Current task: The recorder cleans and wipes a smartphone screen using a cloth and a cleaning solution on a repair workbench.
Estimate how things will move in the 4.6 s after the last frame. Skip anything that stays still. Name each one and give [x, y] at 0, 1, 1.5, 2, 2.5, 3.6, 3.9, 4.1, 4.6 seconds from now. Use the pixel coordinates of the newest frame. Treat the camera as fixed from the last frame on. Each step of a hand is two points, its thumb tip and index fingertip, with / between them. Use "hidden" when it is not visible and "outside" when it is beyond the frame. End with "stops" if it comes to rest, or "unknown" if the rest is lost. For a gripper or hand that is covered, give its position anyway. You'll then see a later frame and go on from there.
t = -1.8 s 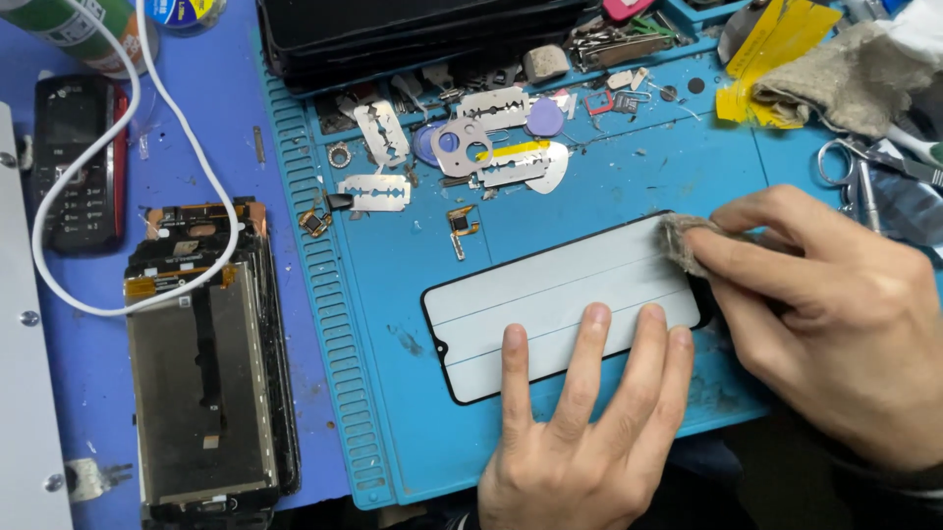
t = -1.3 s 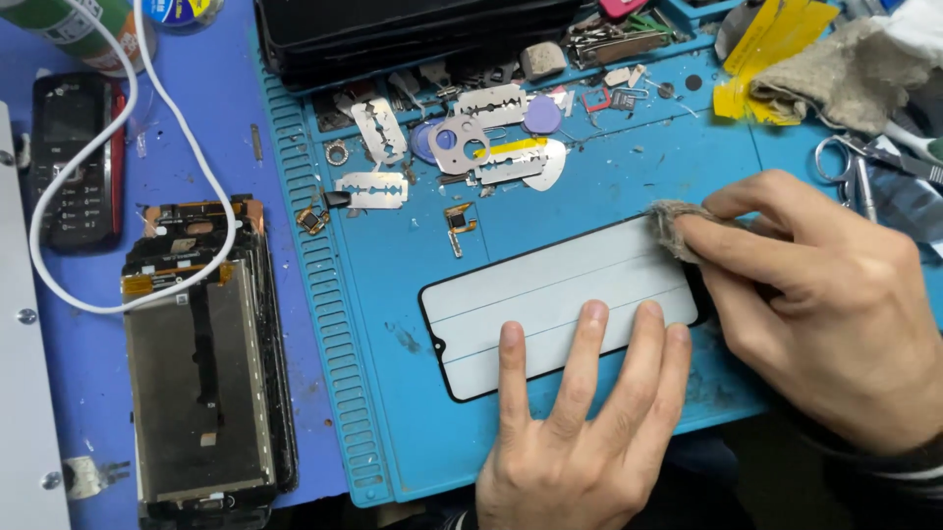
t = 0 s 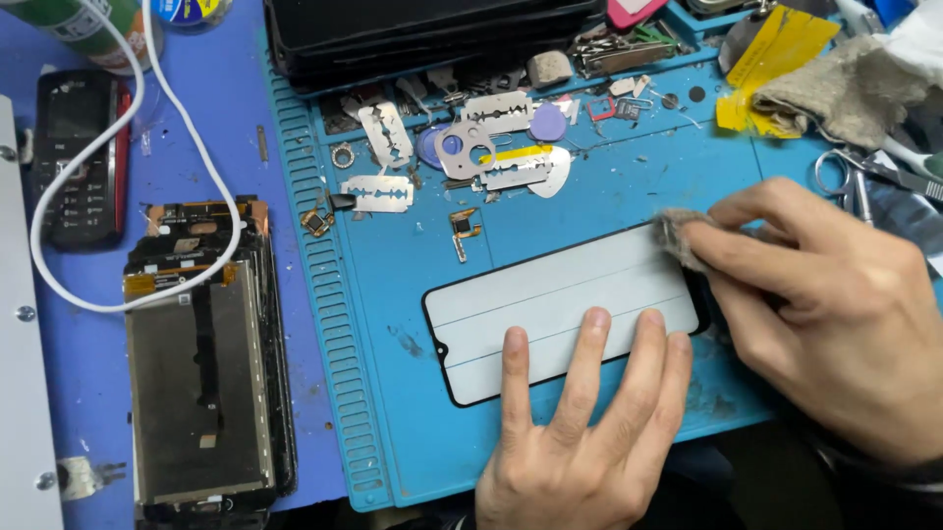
frayed gray cleaning cloth: [678, 236] [705, 238] [700, 249] [861, 290] hidden [805, 488] [812, 410] [741, 489] outside
left hand: [664, 382]/[682, 332] [673, 363]/[685, 334] [669, 371]/[687, 332] [655, 382]/[680, 339] outside/[753, 518] outside/[247, 423] outside/[303, 423] outside/[291, 457] outside
right hand: [711, 265]/[679, 239] [732, 269]/[694, 240] [737, 301]/[680, 261] [856, 310]/[844, 273] unknown

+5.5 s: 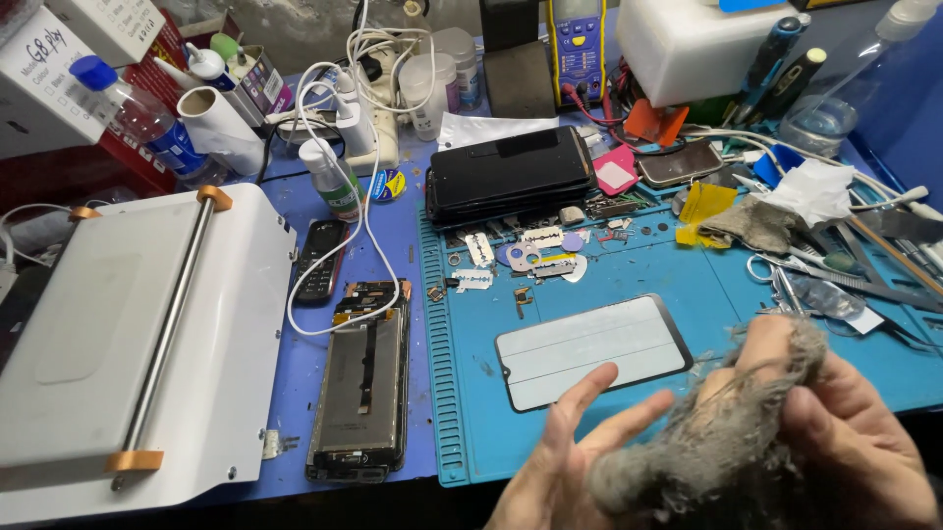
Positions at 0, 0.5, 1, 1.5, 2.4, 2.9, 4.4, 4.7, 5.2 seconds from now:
frayed gray cleaning cloth: [707, 442] [678, 446] [618, 414] [569, 438] [683, 485] [651, 400] [599, 437] [550, 424] [577, 458]
left hand: [551, 408]/[620, 374] [590, 471]/[604, 423] [565, 442]/[533, 321] [514, 414]/[490, 372] [612, 477]/[617, 382] [547, 434]/[538, 390] [464, 411]/[446, 362] [463, 371]/[478, 353] [492, 443]/[510, 427]
right hand: [790, 407]/[745, 385] [765, 432]/[708, 356] [689, 414]/[634, 335] [696, 491]/[661, 444] [763, 380]/[733, 314] [752, 362]/[748, 270] [780, 411]/[762, 391] [720, 375]/[699, 327] [691, 486]/[557, 388]

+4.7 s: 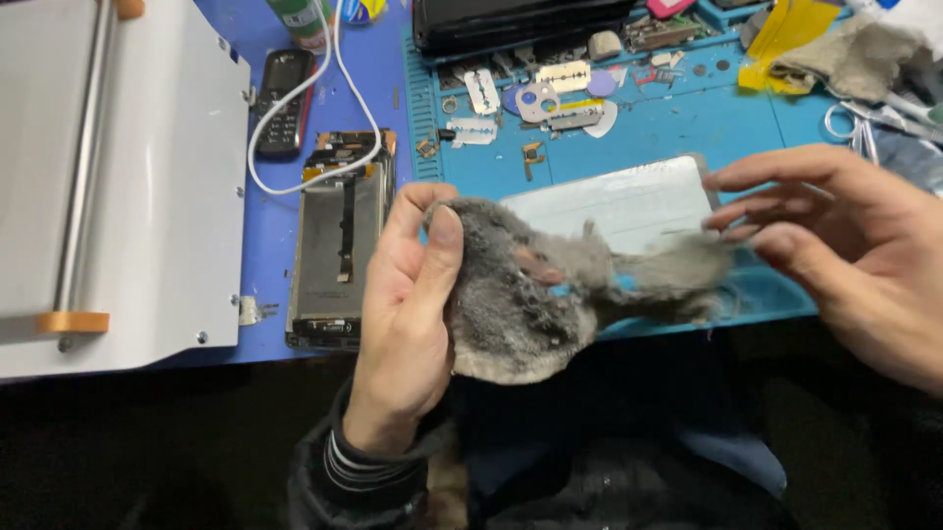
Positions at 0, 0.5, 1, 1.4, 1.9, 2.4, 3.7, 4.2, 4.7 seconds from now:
frayed gray cleaning cloth: [553, 287] [586, 323] [620, 291] [646, 271] [650, 294] [624, 254] [655, 334] [617, 317] [495, 267]
clear spray bottle: outside outside outside outside outside outside outside outside [846, 478]
left hand: [446, 221]/[466, 202] [480, 304]/[503, 290] [537, 265]/[547, 271] [561, 252]/[563, 235] [621, 333]/[635, 254] [614, 327]/[600, 271] [602, 306]/[621, 321] [576, 285]/[611, 303] [420, 259]/[476, 279]
right hand: [759, 240]/[746, 182] [759, 355]/[564, 246] [655, 289]/[612, 213] [687, 261]/[648, 170] [689, 282]/[690, 161] [716, 276]/[708, 211] outside outside [865, 358]/[883, 170]

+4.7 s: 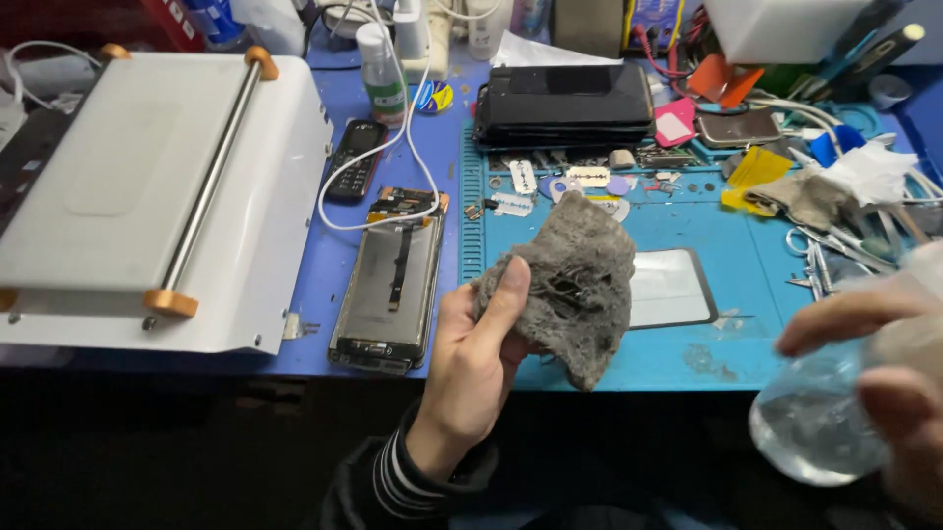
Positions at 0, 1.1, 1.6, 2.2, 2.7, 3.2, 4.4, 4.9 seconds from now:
frayed gray cleaning cloth: [575, 287] [588, 286] [629, 306] [667, 335] [669, 370] [701, 391] [813, 320] [682, 285]
clear spray bottle: [847, 395] [667, 413] outside [920, 63] [871, 96] stops
left hand: [518, 274]/[555, 296] [525, 271]/[605, 275] [572, 295]/[559, 344] [630, 323]/[621, 301] [655, 393]/[637, 317] [674, 389]/[669, 383] [715, 403]/[695, 389] [664, 358]/[639, 272]
right hand: [848, 381]/[850, 254] [649, 406]/[635, 387] outside/[936, 99] outside [660, 415]/[654, 284] [721, 427]/[710, 414] [827, 334]/[801, 317] [726, 332]/[684, 285]

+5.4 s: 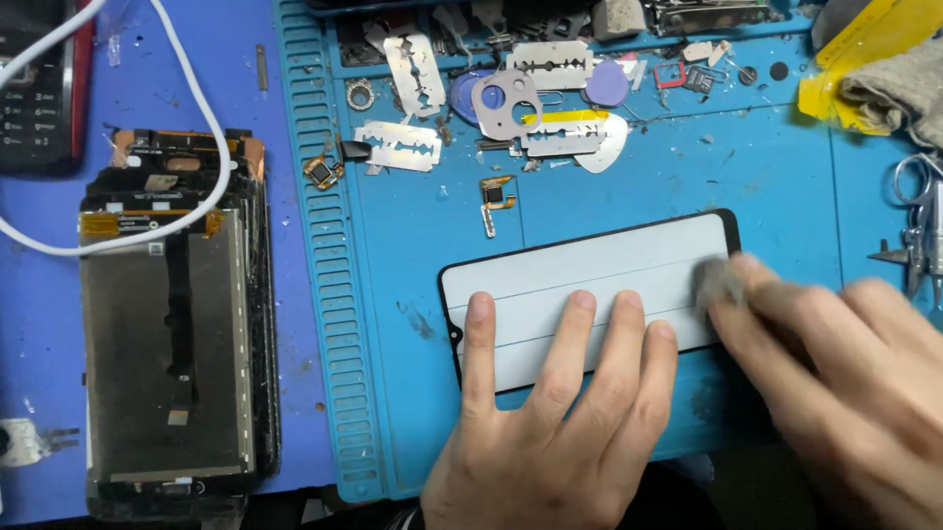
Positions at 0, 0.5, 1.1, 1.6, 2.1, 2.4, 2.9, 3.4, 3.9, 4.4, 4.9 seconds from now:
frayed gray cleaning cloth: [718, 284] [727, 294] [729, 264] [708, 270] [722, 263] [726, 241] [719, 268] [694, 255] [601, 264] [596, 260] [612, 260]
left hand: [652, 369]/[666, 321] [646, 357]/[663, 314] [646, 362]/[666, 321] [643, 344]/[658, 343] [646, 349]/[667, 355] [633, 386]/[666, 352] [638, 377]/[662, 349] [638, 391]/[656, 350] [640, 403]/[640, 362] [636, 406]/[635, 373] [641, 407]/[648, 365]
right hand: [765, 375]/[710, 289] [777, 384]/[730, 300] [773, 356]/[723, 256] [766, 320]/[718, 273] [793, 315]/[742, 274] [780, 318]/[733, 241] [788, 357]/[717, 269] [764, 331]/[691, 259] [685, 331]/[604, 270] [660, 296]/[598, 254] [692, 311]/[617, 260]

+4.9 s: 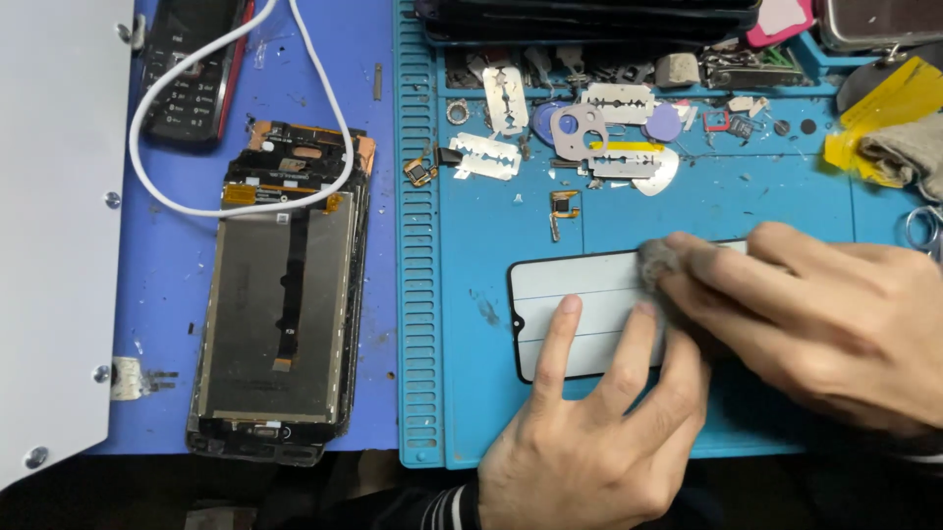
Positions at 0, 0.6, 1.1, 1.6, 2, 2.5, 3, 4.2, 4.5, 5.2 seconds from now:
frayed gray cleaning cloth: [657, 264] [638, 284] [700, 263] [739, 258] [678, 271] [740, 268] [753, 269] [694, 268] [721, 277] [725, 275]
left hand: [685, 392]/[692, 355] [675, 317]/[701, 319] [680, 329]/[682, 321] [676, 333]/[698, 330] [689, 334]/[715, 324] [679, 338]/[709, 341] [684, 353]/[720, 354] [679, 373]/[697, 349] stops
right hand: [729, 313]/[663, 262] [681, 330]/[643, 276] [740, 318]/[705, 273] [794, 318]/[755, 257] [712, 322]/[684, 276] [787, 332]/[750, 274] [827, 330]/[773, 275] [777, 315]/[699, 267] [778, 316]/[723, 288] [781, 313]/[729, 292]

